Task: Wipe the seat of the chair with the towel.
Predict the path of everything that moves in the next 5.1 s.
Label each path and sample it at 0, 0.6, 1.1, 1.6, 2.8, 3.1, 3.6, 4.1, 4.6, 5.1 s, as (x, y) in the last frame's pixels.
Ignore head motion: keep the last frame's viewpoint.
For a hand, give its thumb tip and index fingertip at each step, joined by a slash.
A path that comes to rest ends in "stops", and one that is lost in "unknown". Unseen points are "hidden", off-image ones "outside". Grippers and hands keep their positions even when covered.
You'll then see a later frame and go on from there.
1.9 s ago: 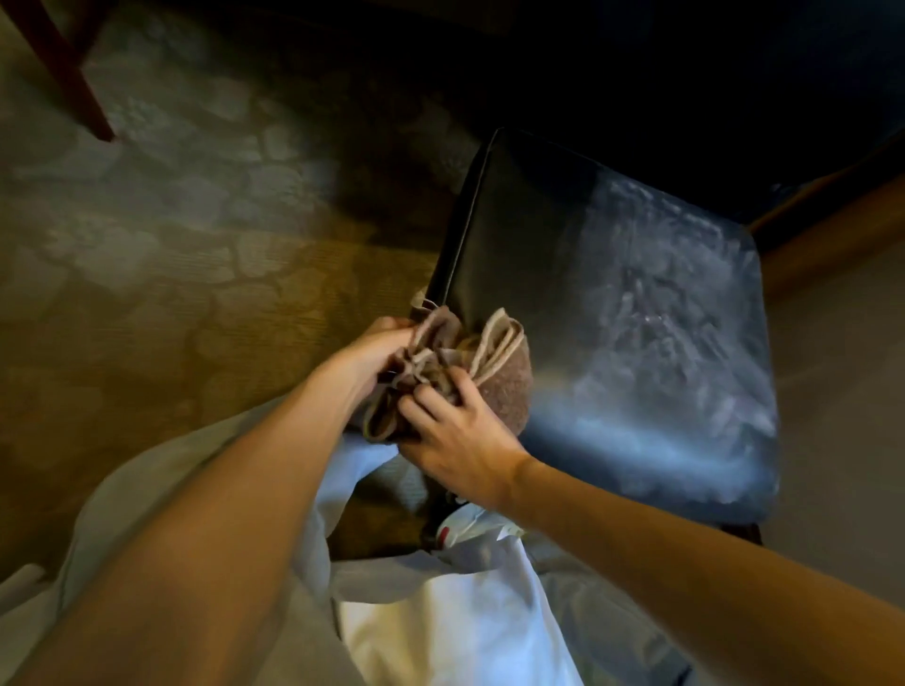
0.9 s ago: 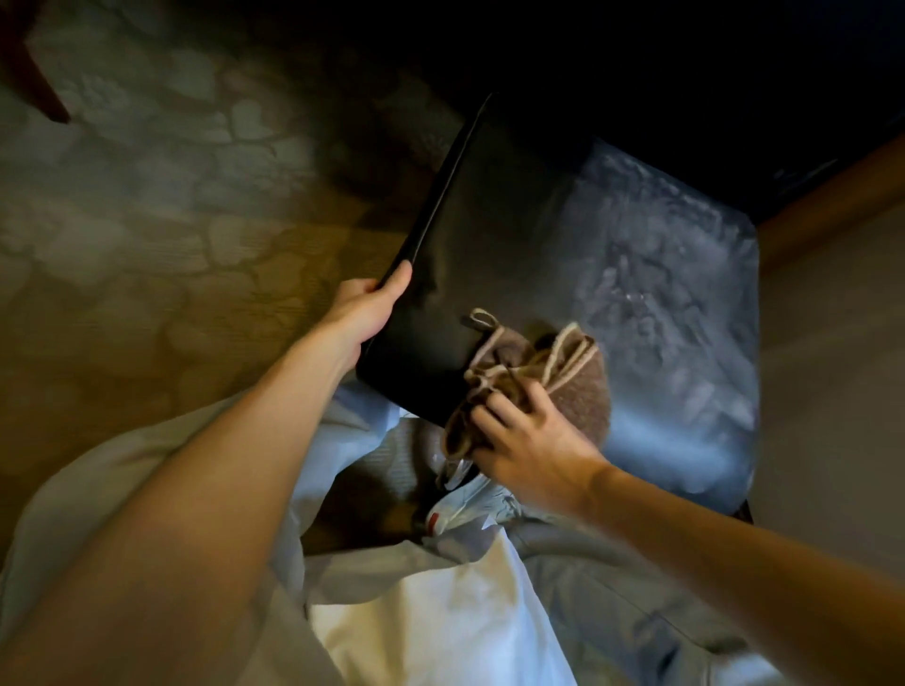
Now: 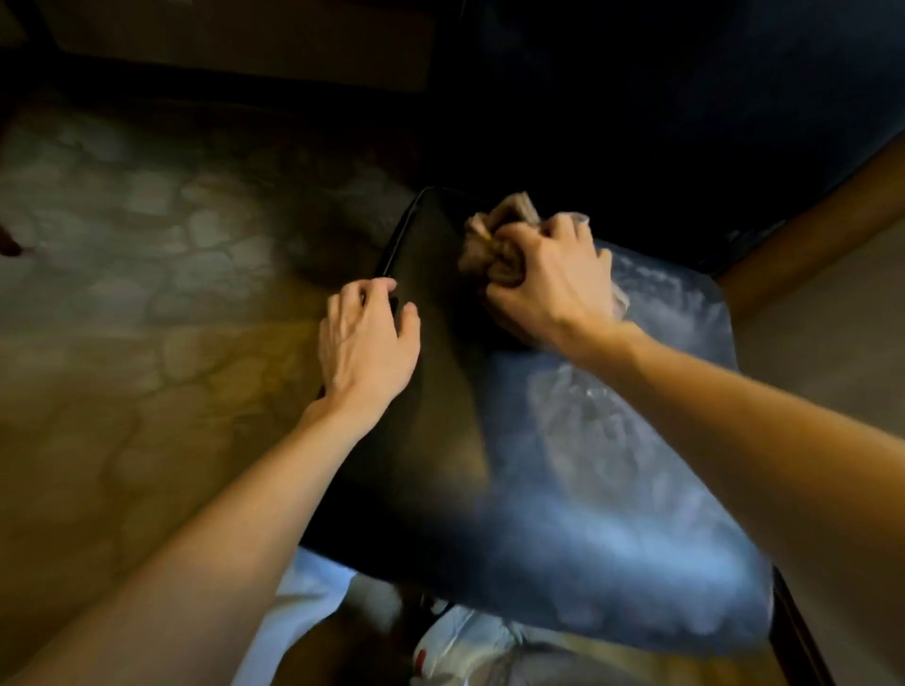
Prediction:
brown towel: (516, 252) (523, 225) (500, 472) (544, 371) (485, 503) (449, 411) (406, 373) (371, 371) (454, 507) (461, 547)
black leather swivel chair: (544, 410) (541, 398) (559, 393) (551, 417) (551, 397) (556, 395) (547, 390) (534, 398) (520, 394) (507, 392)
left hand: (408, 303)/(391, 281) (414, 306)/(401, 275) (393, 327)/(396, 293) (337, 431)/(334, 434) (326, 370)/(298, 348) (321, 355)/(311, 329) (298, 328)/(314, 298) (306, 363)/(293, 358) (305, 350)/(302, 383) (316, 365)/(312, 386)
right hand: (492, 285)/(504, 236) (488, 235)/(508, 201) (417, 534)/(443, 480) (508, 384)/(553, 305) (459, 583)/(443, 500) (400, 472)/(376, 400) (396, 448)/(371, 407) (356, 449)/(337, 397) (432, 615)/(420, 574) (441, 635)/(401, 604)

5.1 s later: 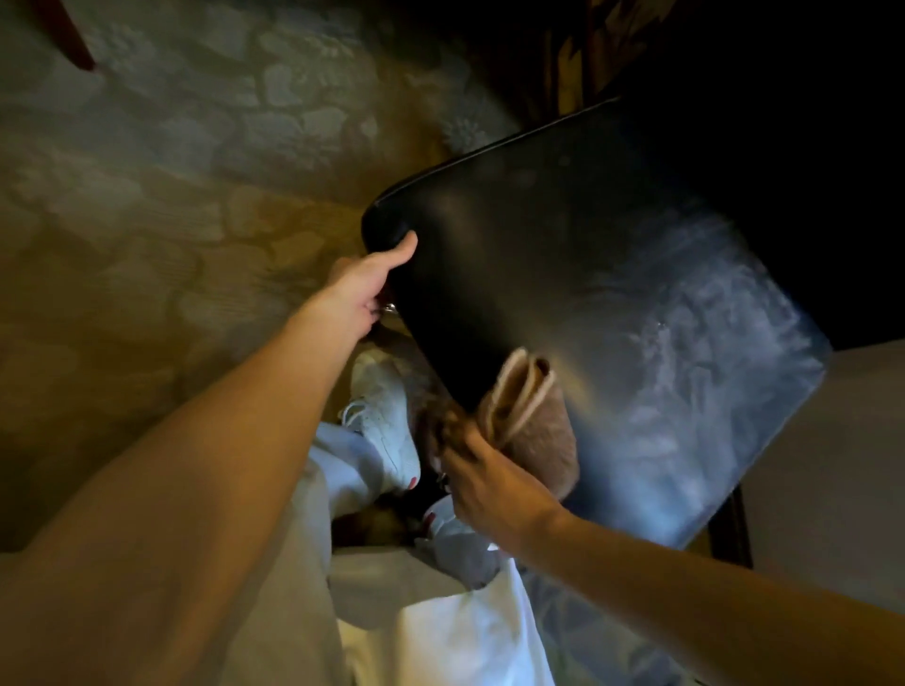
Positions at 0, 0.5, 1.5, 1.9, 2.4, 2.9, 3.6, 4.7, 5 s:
brown towel: (516, 429) (504, 368) (593, 499) (566, 295) (577, 409) (621, 437) (668, 551) (613, 194) (570, 218)
left hand: (424, 235)/(403, 259) (456, 271)/(437, 310) (453, 307)/(421, 307) (411, 290)/(394, 284) (425, 289)/(411, 299) (432, 294)/(417, 324) (449, 309)/(407, 327) (466, 296)/(418, 296) (464, 271)/(413, 272)
right hand: (487, 491)/(454, 461) (471, 433)/(451, 411) (611, 583)/(581, 569) (565, 368)/(525, 297) (535, 481)/(507, 433) (602, 498)/(570, 419) (620, 628)/(599, 572) (583, 241)/(586, 168) (536, 243)/(544, 185)

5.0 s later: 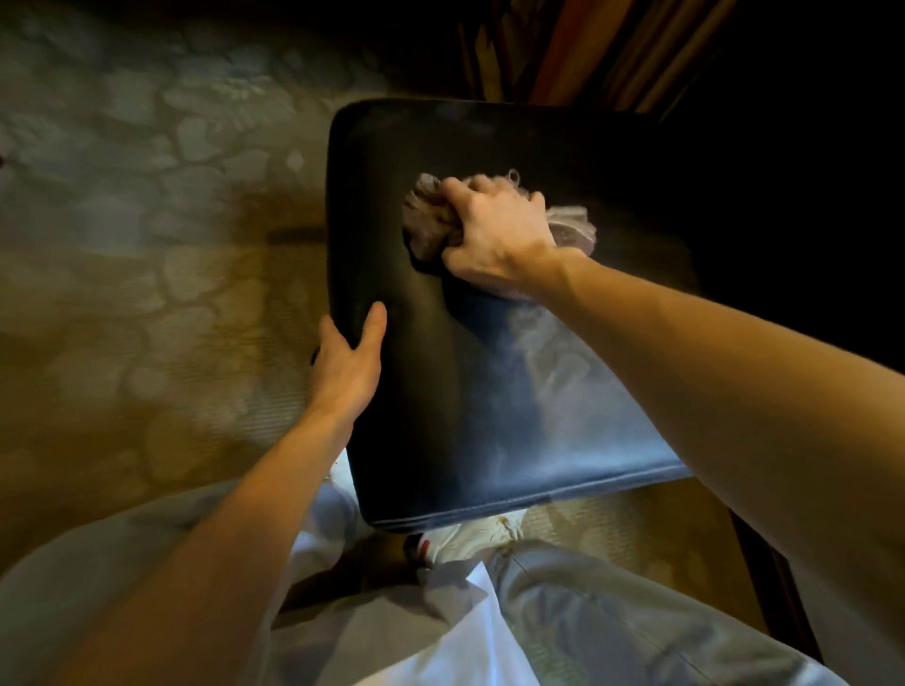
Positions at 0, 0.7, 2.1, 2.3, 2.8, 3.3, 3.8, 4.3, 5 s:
brown towel: (474, 222) (543, 225) (472, 423) (481, 484) (545, 190) (500, 435) (568, 249) (648, 304) (570, 411)
black leather swivel chair: (523, 297) (546, 319) (537, 282) (541, 289) (544, 291) (531, 285) (537, 282) (537, 295) (525, 312)
left hand: (374, 301)/(334, 309) (390, 314)/(342, 303) (380, 289)/(323, 272) (358, 275)/(322, 270) (393, 303)/(335, 266) (367, 265)/(332, 231) (385, 307)/(331, 281) (377, 331)/(336, 319) (345, 314)/(321, 326)
right hand: (442, 256)/(441, 193) (505, 270)/(519, 175) (444, 484)/(437, 402) (464, 552)/(440, 481) (522, 225)/(534, 156) (457, 503)/(453, 432) (525, 275)/(550, 220) (637, 352)/(652, 289) (536, 440)/(552, 374)

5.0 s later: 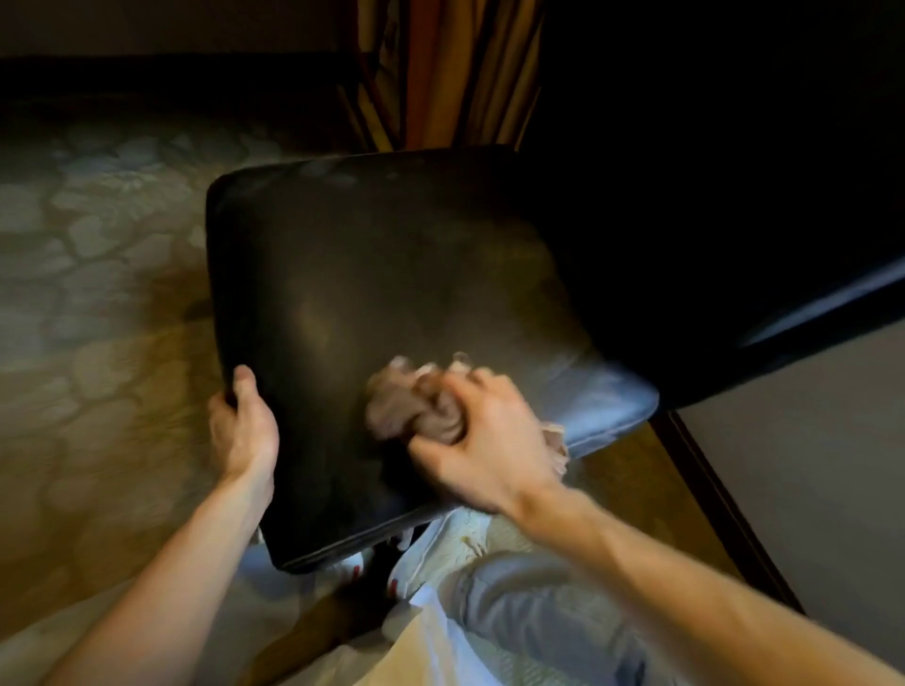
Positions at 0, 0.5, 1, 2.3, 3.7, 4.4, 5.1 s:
brown towel: (445, 410) (567, 362) (591, 326) (592, 301) (366, 408) (477, 310) (552, 219)
left hand: (235, 372)/(222, 389) (244, 383)/(225, 403) (238, 374)/(220, 398) (256, 402)/(234, 418) (254, 407)/(298, 402) (221, 369)/(243, 382) (166, 377)/(221, 361)
right hand: (415, 443)/(428, 382) (530, 368)/(564, 346) (566, 355)/(589, 309) (557, 299)/(590, 277) (345, 415)/(366, 399) (429, 323)/(462, 290) (524, 213)/(553, 191)

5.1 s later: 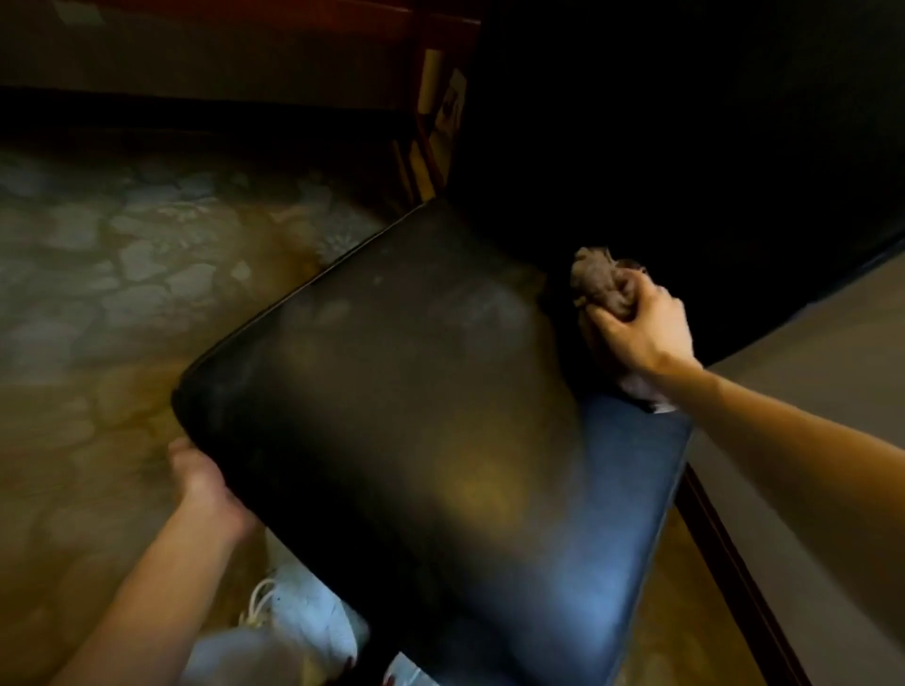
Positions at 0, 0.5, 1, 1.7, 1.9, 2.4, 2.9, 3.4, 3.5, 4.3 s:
brown towel: (615, 311) (436, 354) (512, 246) (331, 431) (441, 265) (277, 401) (259, 409) (631, 480) (745, 528) (697, 474)
black leather swivel chair: (445, 417) (457, 421) (469, 425) (485, 413) (467, 420) (483, 408) (483, 408) (493, 452) (507, 457) (568, 427)
right hand: (587, 304)/(617, 281) (389, 370)/(407, 334) (482, 251)/(508, 210) (295, 485)/(283, 424) (420, 285)/(427, 256) (235, 458)/(239, 408) (192, 484)/(212, 428) (639, 482)/(611, 459) (764, 477)/(736, 457) (709, 477)/(702, 454)

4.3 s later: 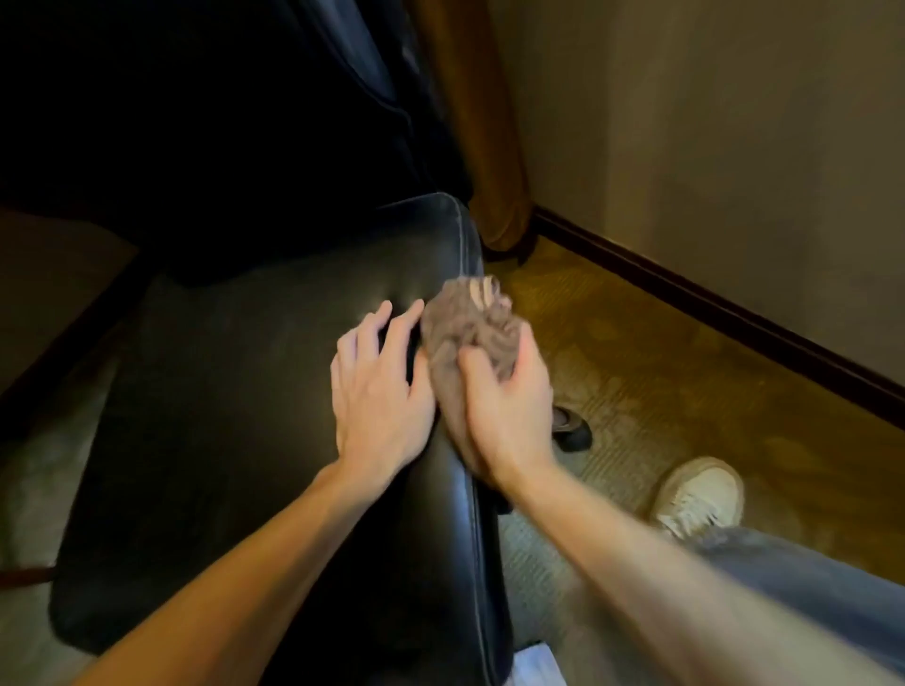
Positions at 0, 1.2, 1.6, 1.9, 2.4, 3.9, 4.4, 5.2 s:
brown towel: (467, 354) (480, 408) (582, 429) (583, 366) (546, 525) hidden hidden outside
black leather swivel chair: (290, 417) (268, 458) (265, 448) (263, 443) (287, 420) (177, 485) (156, 501) (113, 532)
left hand: (421, 345)/(412, 305) (441, 440)/(421, 387) (458, 361)/(422, 320) (427, 436)/(420, 369) (423, 408)/(411, 343) (137, 643)/(124, 576) outside outside
right hand: (465, 353)/(475, 322) (476, 417)/(475, 359) (570, 431)/(568, 392) (570, 350)/(585, 314) (522, 473)/(549, 436) unknown

